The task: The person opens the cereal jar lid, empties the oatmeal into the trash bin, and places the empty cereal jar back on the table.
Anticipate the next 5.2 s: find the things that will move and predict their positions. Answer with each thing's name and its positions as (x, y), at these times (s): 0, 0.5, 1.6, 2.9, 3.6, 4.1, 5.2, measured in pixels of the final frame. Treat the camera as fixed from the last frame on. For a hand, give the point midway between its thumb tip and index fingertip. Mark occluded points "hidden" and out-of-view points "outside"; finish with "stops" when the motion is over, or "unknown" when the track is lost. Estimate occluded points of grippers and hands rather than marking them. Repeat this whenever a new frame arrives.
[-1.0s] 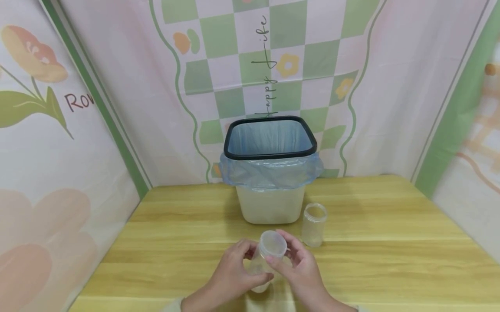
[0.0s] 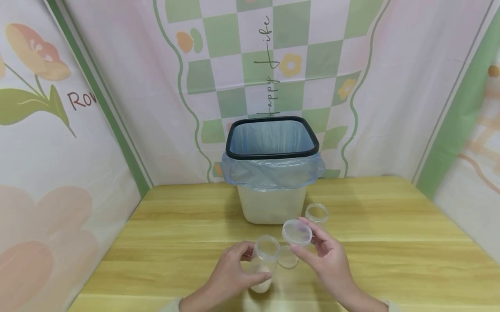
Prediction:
round clear plastic lid: (297, 232) (311, 234) (321, 256) (313, 259) (314, 261) (315, 261) (318, 259)
right hand: (307, 233) (318, 234) (328, 257) (324, 263) (322, 264) (321, 263) (302, 260)

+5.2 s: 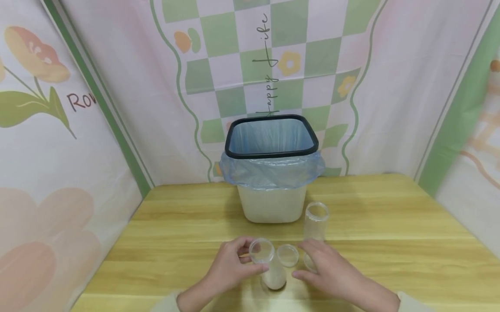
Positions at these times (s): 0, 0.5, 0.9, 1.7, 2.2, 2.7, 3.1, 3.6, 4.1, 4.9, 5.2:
clear plastic cereal jar: (268, 264) (274, 267) (276, 269) (277, 269) (279, 267) (281, 266) (283, 263) (286, 260) (295, 245) (329, 171) (332, 135)
left hand: (275, 256) (275, 259) (276, 262) (276, 261) (271, 247) (254, 199) (250, 165) (255, 151) stops
right hand: (302, 259) (292, 263) (287, 268) (285, 269) (287, 269) (290, 268) (292, 266) (295, 262) (303, 250) (338, 178) (340, 143)

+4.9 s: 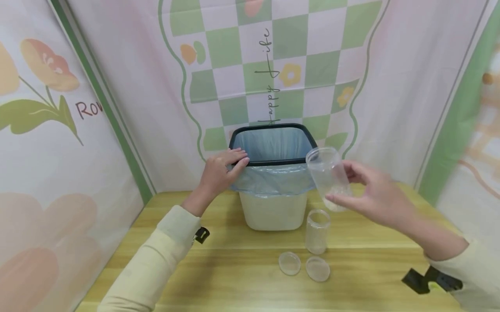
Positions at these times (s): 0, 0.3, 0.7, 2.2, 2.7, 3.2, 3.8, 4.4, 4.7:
clear plastic cereal jar: (330, 178) (332, 142) (324, 118) (295, 127) (292, 128) (294, 125) (292, 127) (283, 128) (281, 128)
right hand: (339, 184) (340, 151) (335, 125) (308, 119) (305, 121) (301, 123) (292, 129) (287, 132) (286, 133)

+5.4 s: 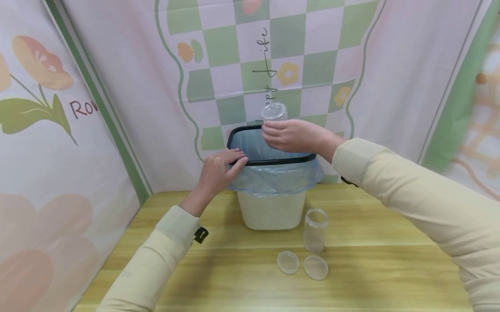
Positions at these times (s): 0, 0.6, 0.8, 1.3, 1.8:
clear plastic cereal jar: (275, 127) (279, 114) (276, 126) (276, 127) hidden

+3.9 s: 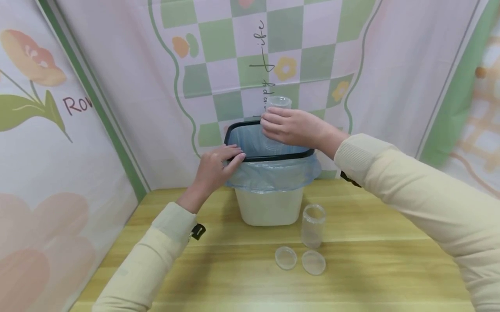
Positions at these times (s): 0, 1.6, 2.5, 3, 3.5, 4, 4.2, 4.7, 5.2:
clear plastic cereal jar: (276, 122) (297, 115) (330, 126) (343, 149) (349, 170) (347, 189) (346, 196) (337, 214) (336, 219)
right hand: (280, 125) (313, 114) (340, 133) (352, 153) (359, 173) (356, 190) (354, 198) (345, 215) (345, 220)

